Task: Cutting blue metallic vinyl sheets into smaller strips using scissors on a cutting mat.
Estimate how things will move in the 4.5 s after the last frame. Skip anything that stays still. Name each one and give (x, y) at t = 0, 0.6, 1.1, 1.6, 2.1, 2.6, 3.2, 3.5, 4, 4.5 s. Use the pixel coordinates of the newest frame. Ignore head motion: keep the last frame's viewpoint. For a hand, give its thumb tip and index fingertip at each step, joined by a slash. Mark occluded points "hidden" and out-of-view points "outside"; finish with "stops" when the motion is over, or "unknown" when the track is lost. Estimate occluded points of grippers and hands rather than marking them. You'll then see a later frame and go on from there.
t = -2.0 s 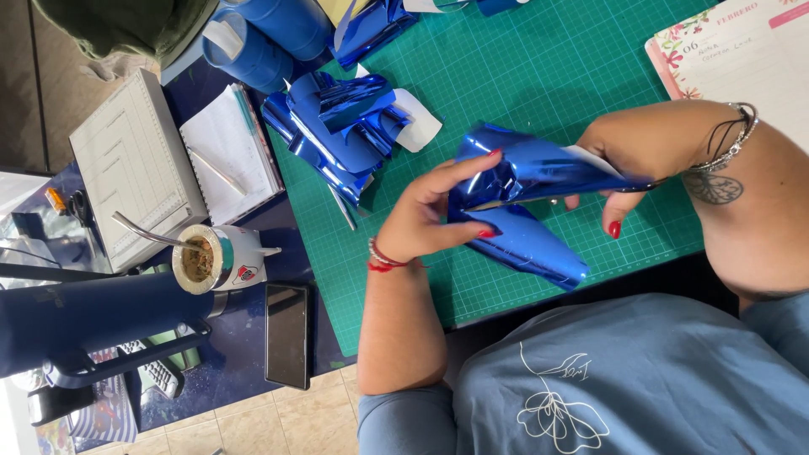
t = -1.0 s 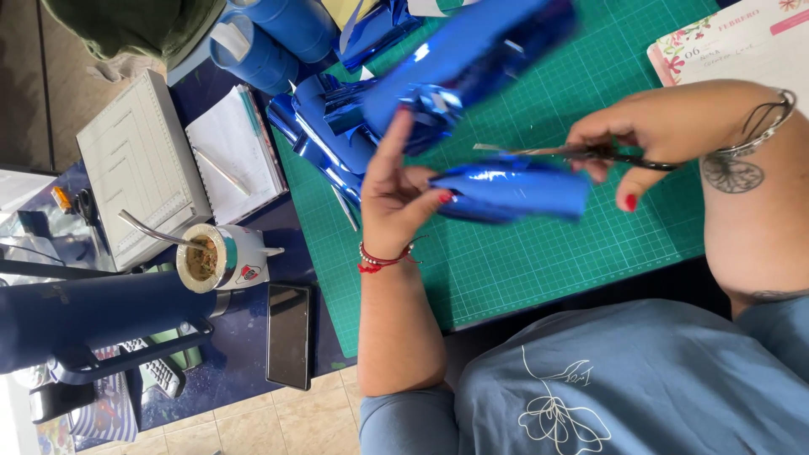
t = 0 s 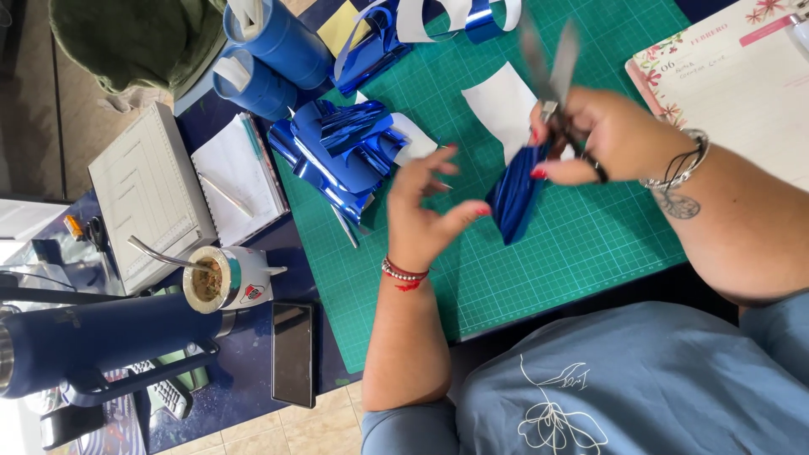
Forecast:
black-handled scissors: (556, 116) (516, 183) (501, 181) (504, 170) (528, 107) (544, 90) (541, 140) (537, 176) (520, 168) (510, 167)
large blue metallic vinyl piece: (506, 109) (506, 109) (506, 109) (506, 109) (506, 109) (516, 126) (458, 167) (415, 172) (385, 172) (399, 173)
small blue metallic vinyl piece: (516, 192) (389, 151) (428, 155) (441, 157) (389, 167) (332, 154) (356, 169) stops
left hand: (485, 209)/(462, 158) (391, 176)/(375, 156) (433, 181)/(414, 175) (459, 183)/(433, 175) (416, 177)/(385, 147) (322, 165)/(272, 171) (492, 206)/(495, 167) (438, 175)/(423, 130) (408, 188)/(379, 154) (422, 190)/(399, 162)
right hand: (543, 175)/(542, 143) (529, 239)/(501, 203) (507, 250)/(500, 210) (509, 236)/(503, 200) (515, 174)/(524, 142) (534, 152)/(559, 97) (506, 165)/(519, 136) (507, 193)/(507, 160) (537, 234)/(508, 189) (533, 242)/(519, 199)

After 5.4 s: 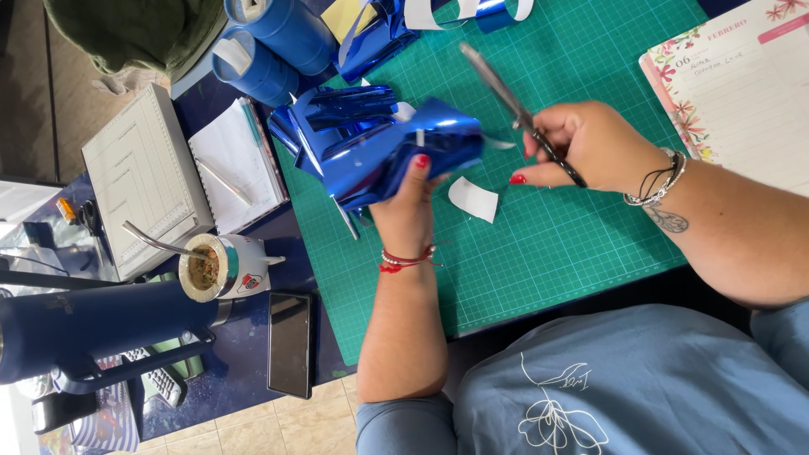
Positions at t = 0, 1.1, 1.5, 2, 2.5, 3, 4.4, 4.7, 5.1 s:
black-handled scissors: (528, 123) (571, 67) (570, 95) (591, 89) (577, 106) (507, 175) (512, 136) (519, 115) (557, 89)
large blue metallic vinyl piece: (402, 154) (446, 163) (496, 163) (491, 150) (483, 154) (434, 151) (484, 154) (468, 148) (522, 210)
left hand: (419, 155)/(400, 143) (472, 189)/(464, 156) (500, 200)/(489, 170) (484, 182)/(451, 128) (482, 178)/(445, 138) (432, 179)/(392, 149) (476, 171)/(442, 152) (471, 158)/(437, 140) (513, 223)/(519, 180)
right hand: (520, 182)/(529, 155) (528, 124)/(532, 94) (519, 159)/(543, 119) (528, 146)/(553, 110) (521, 158)/(543, 120) (504, 226)/(492, 181) (497, 190)/(508, 167) (503, 163)/(516, 142) (535, 162)/(524, 119)

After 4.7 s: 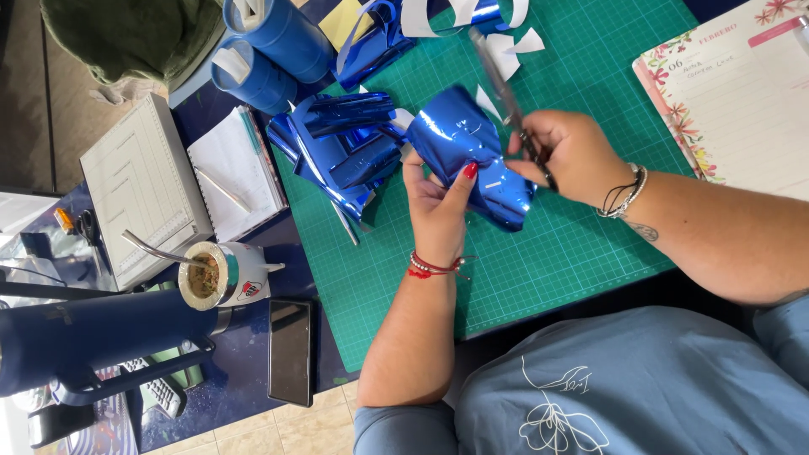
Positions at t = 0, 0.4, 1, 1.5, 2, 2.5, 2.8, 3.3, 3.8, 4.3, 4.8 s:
black-handled scissors: (517, 124) (555, 98) (617, 60) (529, 135) (515, 183) (515, 178) (515, 179) (507, 176) (516, 177) (512, 169) (506, 149)
large blue metallic vinyl piece: (468, 157) (521, 217) (481, 137) (394, 149) (384, 148) (383, 142) (416, 139) (419, 137) (450, 156) (452, 152) (470, 159)
left hand: (470, 166)/(436, 148) (513, 229)/(518, 188) (409, 220)/(420, 143) (438, 183)/(387, 152) (424, 187)/(371, 153) (420, 178)/(358, 140) (444, 183)/(391, 132) (445, 184)/(410, 143) (474, 183)/(460, 161) (485, 182)/(463, 168) (499, 192)/(483, 167)
right hand: (502, 170)/(514, 150) (534, 170)/(522, 128) (545, 121)/(576, 74) (527, 219)/(521, 152) (529, 252)/(512, 206) (527, 230)/(518, 197) (521, 228)/(513, 195) (518, 221)/(512, 196) (519, 224)/(515, 194) (509, 217)/(513, 188) (514, 211)/(509, 176)

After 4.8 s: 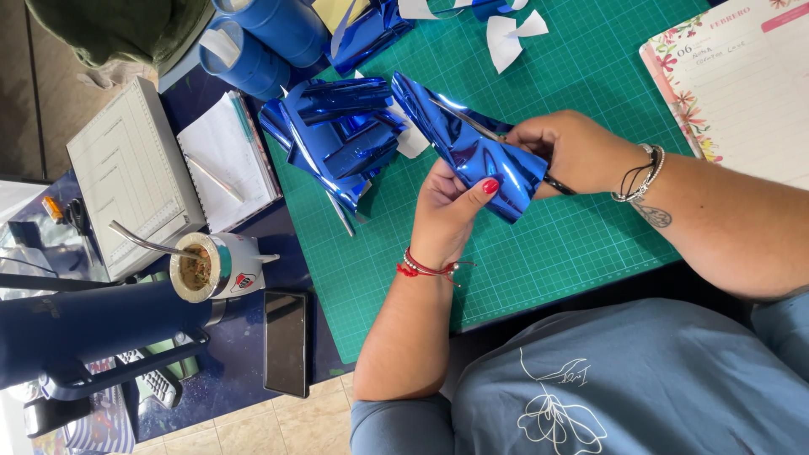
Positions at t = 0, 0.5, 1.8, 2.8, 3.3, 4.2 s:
black-handled scissors: (506, 136) (506, 132) (599, 56) stops
large blue metallic vinyl piece: (468, 147) (473, 142) (498, 175) (500, 153) (490, 130) (471, 163)
left hand: (498, 181)/(482, 155) (505, 177)/(485, 151) (514, 204)/(477, 169) (460, 159)/(460, 150) (485, 171)/(483, 169) (498, 194)/(489, 180)
right hand: (513, 200)/(509, 164) (516, 197)/(507, 161) (563, 83)/(601, 43) (515, 138)/(505, 117) (499, 176)/(496, 155) (505, 196)/(500, 177)

